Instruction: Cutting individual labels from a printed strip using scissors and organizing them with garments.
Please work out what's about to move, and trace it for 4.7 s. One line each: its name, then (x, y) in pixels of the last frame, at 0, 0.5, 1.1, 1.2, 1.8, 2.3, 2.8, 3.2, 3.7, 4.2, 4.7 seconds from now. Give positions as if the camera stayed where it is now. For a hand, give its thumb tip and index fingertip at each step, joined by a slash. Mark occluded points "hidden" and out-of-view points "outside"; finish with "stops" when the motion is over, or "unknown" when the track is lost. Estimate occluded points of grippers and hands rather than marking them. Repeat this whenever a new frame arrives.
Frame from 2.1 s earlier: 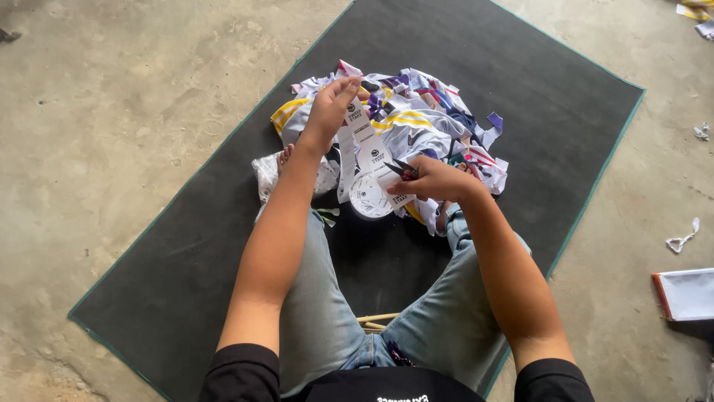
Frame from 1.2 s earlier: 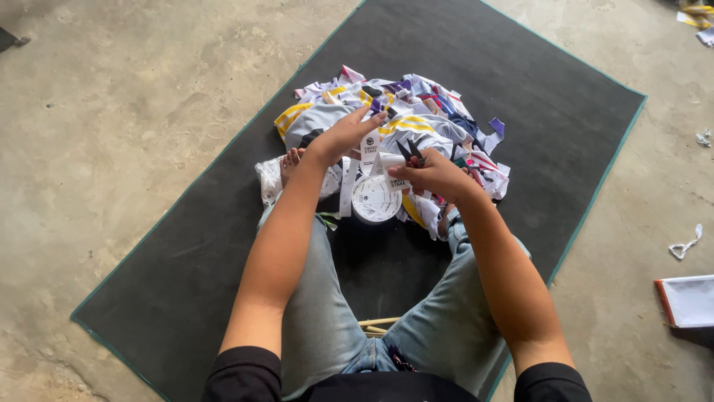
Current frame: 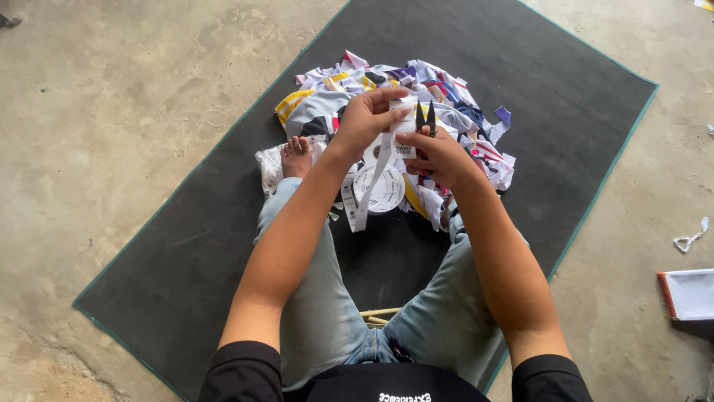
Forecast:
black thread snips: (425, 122) (417, 152) (433, 141) (430, 133) (413, 107) (435, 97) (434, 100) (430, 113) (439, 119) (453, 113) (457, 110)
white printed label strip: (398, 128) (381, 129) (356, 128) (365, 136) (395, 134) (404, 122) (405, 121) (403, 119) (401, 115) (412, 133) (413, 132)
left hand: (409, 112)/(408, 92) (367, 77)/(366, 65) (305, 104)/(280, 96) (333, 133)/(306, 135) (408, 105)/(404, 100) (402, 104)/(403, 102) (403, 96)/(407, 91) (394, 98)/(394, 85) (401, 112)/(405, 81) (416, 119)/(424, 85) (408, 129)/(417, 92)
right hand: (400, 136)/(406, 144) (394, 175)/(394, 177) (408, 160)/(422, 170) (406, 150)/(415, 159) (388, 119)/(401, 131) (403, 106)/(411, 114) (401, 108)/(408, 116) (402, 123)/(405, 130) (409, 124)/(409, 129) (421, 120)/(420, 123) (426, 120)/(425, 120)

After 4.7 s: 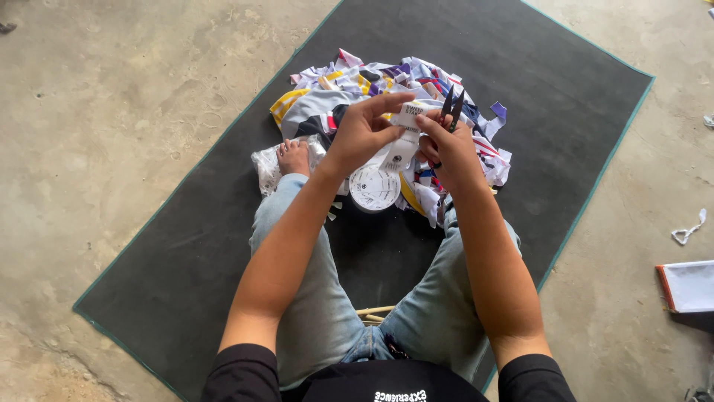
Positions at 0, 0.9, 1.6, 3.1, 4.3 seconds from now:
black thread snips: (451, 109) (448, 109) (446, 111) (436, 134) (443, 139)
white printed label strip: (407, 132) (409, 140) (409, 139) (393, 135) (403, 147)
left hand: (402, 129)/(410, 91) (406, 130)/(418, 105) (406, 132)/(417, 105) (400, 141)/(394, 96) (409, 154)/(412, 109)
right hand: (420, 119)/(419, 120) (417, 129)/(418, 121) (415, 130)/(417, 123) (460, 111)/(420, 126) (438, 117)/(441, 114)

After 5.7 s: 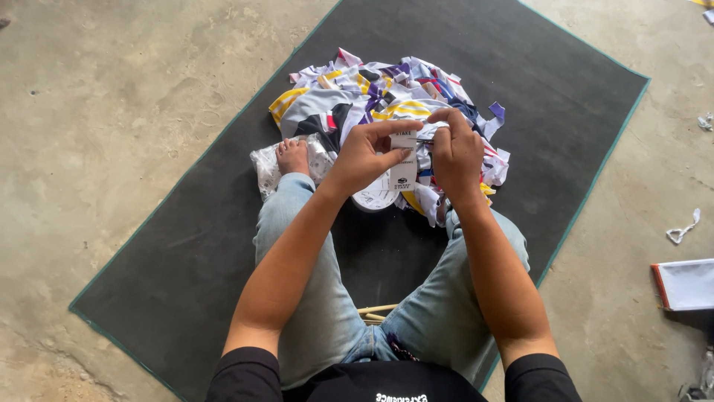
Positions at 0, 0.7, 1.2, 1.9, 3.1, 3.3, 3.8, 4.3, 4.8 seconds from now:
left hand: (409, 152)/(420, 118) (416, 153)/(430, 111) (419, 159)/(433, 115) stops
right hand: (447, 127)/(433, 116) (461, 112)/(436, 124) (458, 118)/(435, 135) (456, 118)/(436, 140) (456, 119)/(439, 142) stops

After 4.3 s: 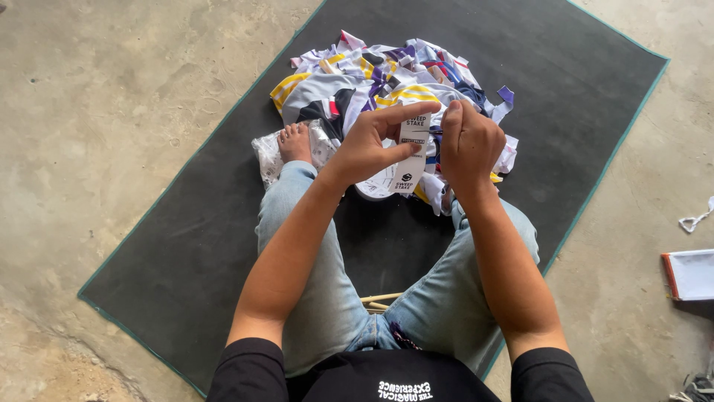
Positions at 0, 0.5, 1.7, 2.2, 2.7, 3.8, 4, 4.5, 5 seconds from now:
black thread snips: (436, 133) (435, 132) (432, 131) (430, 131) (429, 131) (425, 130) (424, 130) (429, 131) (456, 115)
white printed label strip: (413, 142) (412, 141) (412, 141) (413, 142) (414, 142) (413, 141) (413, 141) (415, 118) (412, 113)
left hand: (423, 148)/(436, 100) (422, 150)/(436, 101) (422, 147)/(433, 99) (424, 150)/(437, 101) (426, 150)/(438, 102) (421, 150)/(437, 103) (420, 149)/(435, 104) (419, 147)/(433, 97) (419, 144)/(429, 88)
right hand: (464, 103)/(448, 129) (462, 103)/(447, 128) (459, 102)/(449, 130) (459, 103)/(448, 128) (454, 104)/(445, 126) (450, 103)/(442, 123) (449, 103)/(441, 124) (458, 101)/(445, 126) (489, 91)/(449, 118)

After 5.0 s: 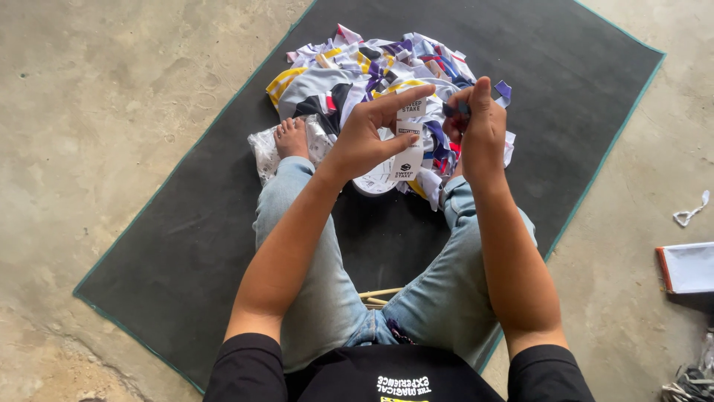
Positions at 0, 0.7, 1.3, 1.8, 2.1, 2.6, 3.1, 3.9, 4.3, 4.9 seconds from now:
black thread snips: (455, 109) (487, 95) (582, 99) (564, 103) (552, 103) (512, 98) (493, 93) (502, 85) (485, 89) (492, 93)
white printed label strip: (412, 107) (434, 102) (488, 111) (478, 109) (477, 110) (452, 114) (438, 110) (436, 88) (421, 100) (432, 117)
cut white printed label: (407, 151) (406, 157) (346, 177) (358, 174) (363, 172) hidden hidden hidden hidden hidden
left hand: (418, 139)/(428, 81) (413, 141)/(420, 88) (345, 172)/(341, 167) (366, 177)/(354, 169) (369, 180)/(354, 171) (436, 129)/(435, 102) (420, 133)/(423, 101) (425, 107)/(421, 109) (425, 108)/(421, 105) (435, 128)/(435, 117)
right hand: (489, 84)/(448, 112) (452, 97)/(455, 97) (542, 86)/(545, 86) (525, 96)/(526, 91) (515, 97)/(516, 95) (486, 106)/(486, 103) (462, 118)/(461, 117) (490, 87)/(481, 76) (454, 100)/(451, 90) (448, 103)/(454, 86)

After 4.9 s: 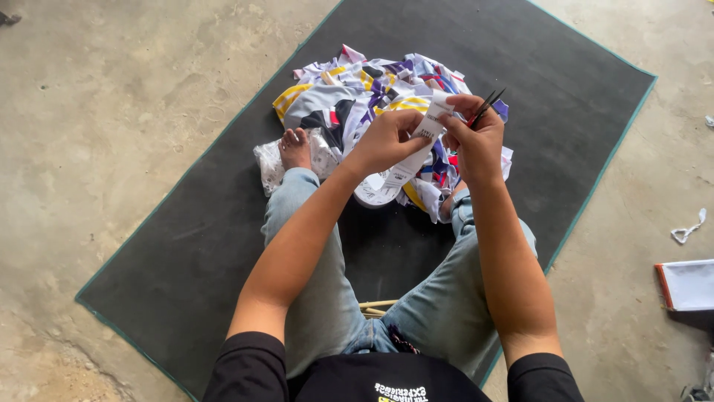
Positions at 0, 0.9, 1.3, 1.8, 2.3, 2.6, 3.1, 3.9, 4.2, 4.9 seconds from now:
black thread snips: (485, 107) (475, 111) (451, 127) (437, 133) (439, 131) (442, 130) (460, 121) (471, 115) (479, 111) (482, 108)
white printed label strip: (428, 128) (416, 135) (407, 127) (403, 126) (403, 125) (402, 126) (412, 136) (419, 134) (428, 126) (432, 119)
left hand: (431, 139)/(431, 128) (423, 118)/(424, 112) (418, 110)/(416, 106) (402, 93)/(403, 89) (398, 92)/(400, 88) (404, 95)/(406, 89) (415, 121)/(413, 83) (420, 142)/(436, 97) (420, 152)/(442, 109) (426, 160)/(445, 138)
right hand: (444, 116)/(449, 101) (443, 116)/(448, 93) (418, 132)/(419, 126) (410, 145)/(408, 140) (412, 144)/(409, 140) (411, 138)/(410, 133) (428, 128)/(426, 125) (437, 119)/(435, 112) (438, 118)/(434, 111) (441, 114)/(438, 107)

